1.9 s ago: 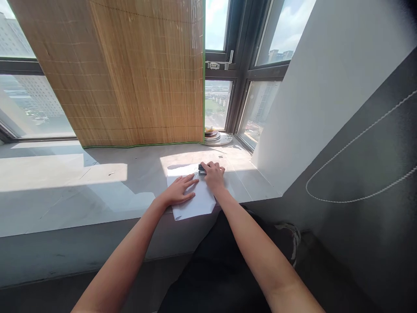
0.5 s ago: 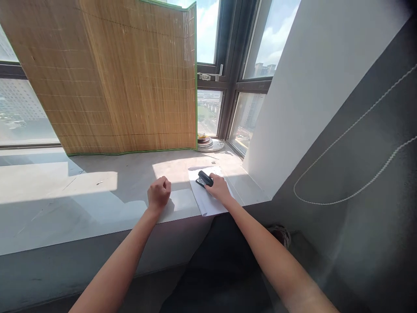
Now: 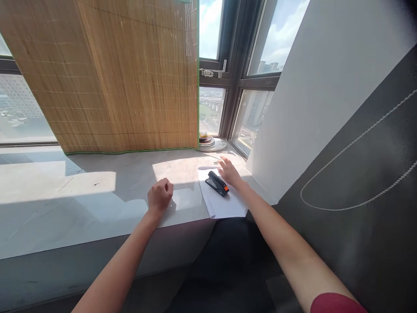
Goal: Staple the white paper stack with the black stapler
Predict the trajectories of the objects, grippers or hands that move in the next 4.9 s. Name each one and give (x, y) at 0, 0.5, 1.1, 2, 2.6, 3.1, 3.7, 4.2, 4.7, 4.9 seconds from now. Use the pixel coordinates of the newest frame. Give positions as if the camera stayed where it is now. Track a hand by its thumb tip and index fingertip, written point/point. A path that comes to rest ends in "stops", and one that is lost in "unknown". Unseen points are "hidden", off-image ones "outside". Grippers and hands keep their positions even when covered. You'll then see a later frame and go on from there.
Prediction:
black stapler: (217, 183) (180, 189) (144, 195) (155, 187) (192, 181) (194, 181) (196, 186) stops
white paper stack: (222, 196) (182, 203) (148, 210) (159, 209) (196, 200) stops
left hand: (167, 183)/(167, 190) (144, 184)/(146, 187) (111, 194)/(111, 190) (110, 193)/(109, 190) (162, 188)/(167, 186) (177, 191)/(182, 185) stops
right hand: (220, 168)/(217, 163) (180, 174)/(181, 167) (172, 168)/(172, 173) (154, 196)/(155, 191) (190, 184)/(190, 177) (197, 184)/(191, 176) (207, 172)/(203, 179) (213, 174)/(213, 182) unknown

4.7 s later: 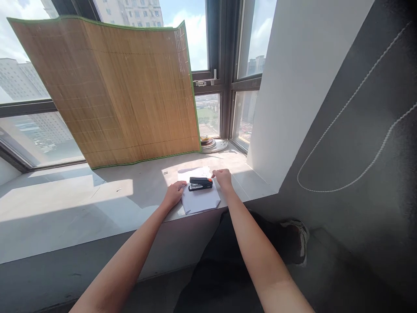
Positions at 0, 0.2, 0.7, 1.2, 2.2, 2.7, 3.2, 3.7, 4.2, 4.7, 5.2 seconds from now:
black stapler: (200, 183) (200, 183) (200, 183) (197, 184) (186, 180) (196, 180) (191, 184) (199, 183) (199, 183) (199, 183) (194, 181)
left hand: (183, 189)/(189, 185) (183, 189)/(189, 185) (181, 190)/(188, 184) (181, 191)/(187, 184) (171, 184)/(174, 177) (177, 179)/(178, 180) (185, 183)/(184, 192) (172, 177)/(174, 184) (175, 174)/(175, 176) (171, 181)/(171, 182) (175, 182)/(177, 178)

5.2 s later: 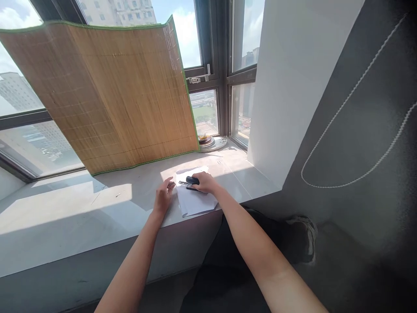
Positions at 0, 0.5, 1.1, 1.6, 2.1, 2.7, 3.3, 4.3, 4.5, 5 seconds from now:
black stapler: (194, 182) (190, 185) (190, 184) (196, 181) (187, 190) (208, 171) (217, 173) (206, 176) stops
left hand: (174, 184)/(175, 180) (179, 187)/(182, 187) (180, 187)/(183, 187) (181, 187)/(184, 186) (185, 192)/(180, 182) (183, 190)/(186, 188) (183, 190)/(186, 186) (200, 196)/(206, 189) stops
right hand: (192, 186)/(193, 183) (191, 186)/(190, 185) (191, 186)/(189, 184) (196, 182)/(191, 176) (188, 192)/(181, 190) (205, 172)/(202, 166) (216, 173)/(211, 169) (204, 178)/(197, 174) stops

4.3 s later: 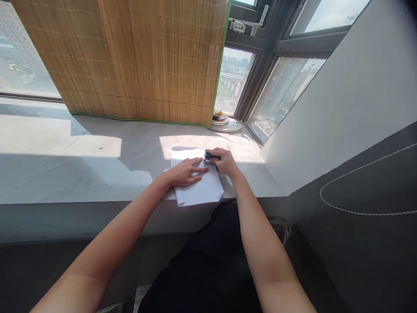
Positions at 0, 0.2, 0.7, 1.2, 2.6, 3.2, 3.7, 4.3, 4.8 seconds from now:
black stapler: (212, 156) (212, 158) (211, 158) (208, 161) (198, 156) (232, 160) (235, 163) (189, 158) (154, 158)
white paper stack: (197, 182) (197, 182) (198, 182) (197, 183) (204, 177) (239, 180) (240, 178) (192, 175) (157, 176)
left hand: (201, 177)/(209, 171) (201, 177)/(209, 171) (200, 177)/(209, 171) (201, 177)/(208, 171) (164, 150)/(168, 154) (169, 151)/(172, 156) (168, 152)/(171, 156) (125, 154)/(127, 150) (118, 159)/(120, 156)
right hand: (211, 158)/(203, 152) (210, 159)/(202, 154) (209, 160)/(201, 155) (209, 163)/(200, 161) (202, 162)/(201, 159) (234, 166)/(234, 162) (235, 151)/(231, 148) (185, 151)/(182, 146) (160, 143)/(157, 137)

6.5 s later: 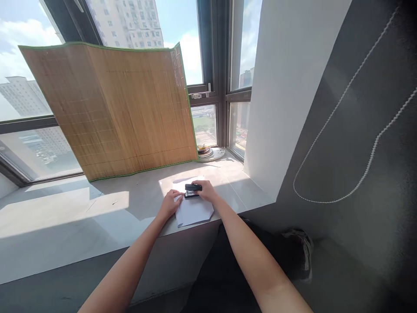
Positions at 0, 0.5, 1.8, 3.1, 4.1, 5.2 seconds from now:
left hand: (182, 196)/(185, 194) (188, 199)/(183, 194) (167, 185)/(172, 189) (150, 190)/(156, 191) (161, 186)/(177, 184) (161, 188)/(162, 190)
right hand: (195, 192)/(190, 185) (191, 193)/(187, 186) (194, 194)/(193, 189) (193, 195)/(193, 191) (175, 196)/(175, 198) (218, 179)/(217, 174)

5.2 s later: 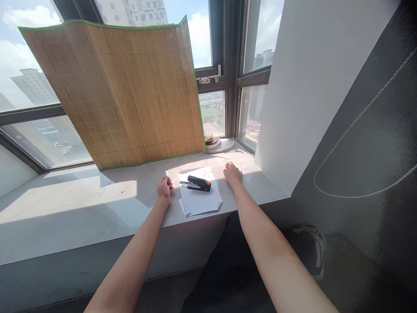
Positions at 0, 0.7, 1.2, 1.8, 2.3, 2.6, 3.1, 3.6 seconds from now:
left hand: (167, 179)/(169, 181) (171, 185)/(175, 183) (179, 187)/(183, 184) (180, 185)/(182, 185) (180, 186)/(181, 187) (181, 186)/(183, 187) stops
right hand: (227, 172)/(225, 166) (215, 173)/(214, 172) (198, 188)/(196, 181) (198, 187)/(197, 182) (197, 187)/(194, 182) (195, 188)/(192, 183) (195, 188)/(191, 182) (205, 186)/(200, 181)

